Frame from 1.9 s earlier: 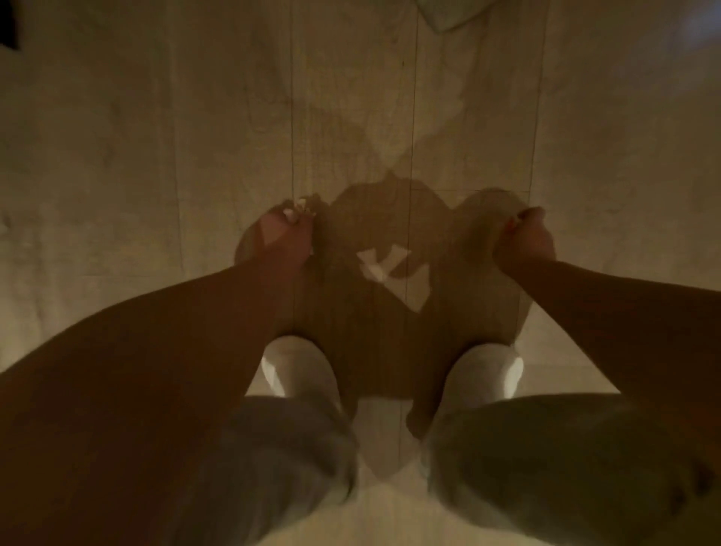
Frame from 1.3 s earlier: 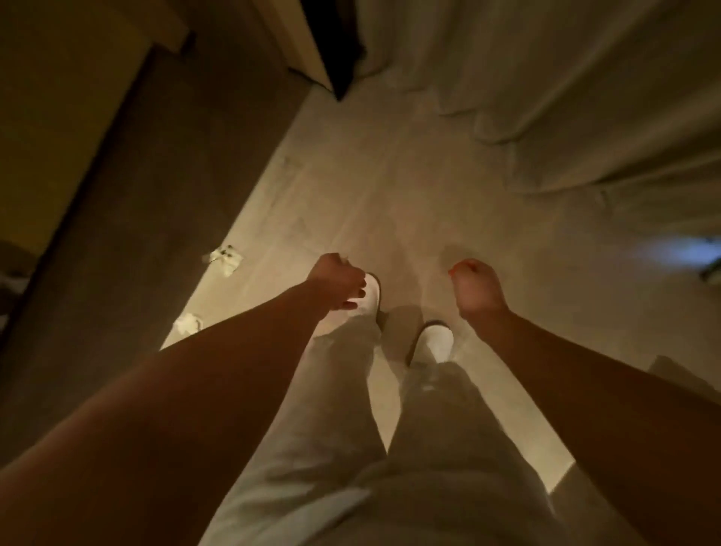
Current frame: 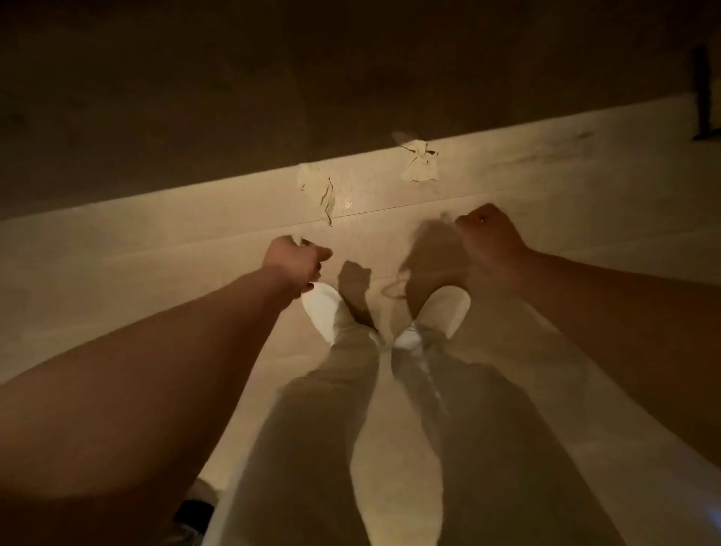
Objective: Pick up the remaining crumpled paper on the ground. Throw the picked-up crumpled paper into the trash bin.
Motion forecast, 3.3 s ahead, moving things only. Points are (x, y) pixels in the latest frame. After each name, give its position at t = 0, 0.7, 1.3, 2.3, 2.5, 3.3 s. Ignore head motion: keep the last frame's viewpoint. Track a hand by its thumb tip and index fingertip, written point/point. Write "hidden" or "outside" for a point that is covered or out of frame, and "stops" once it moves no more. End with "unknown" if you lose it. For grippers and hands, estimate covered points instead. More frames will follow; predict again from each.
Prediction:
crumpled white paper: (419, 160) (413, 150) (425, 223) outside outside outside
crumpled white paper: (318, 190) (315, 180) (347, 244) outside outside outside
left hand: (329, 250)/(319, 257) (326, 197)/(309, 191) (347, 244)/(338, 258) outside outside outside
right hand: (458, 218)/(464, 225) (407, 172)/(424, 149) (431, 218)/(431, 231) outside outside outside

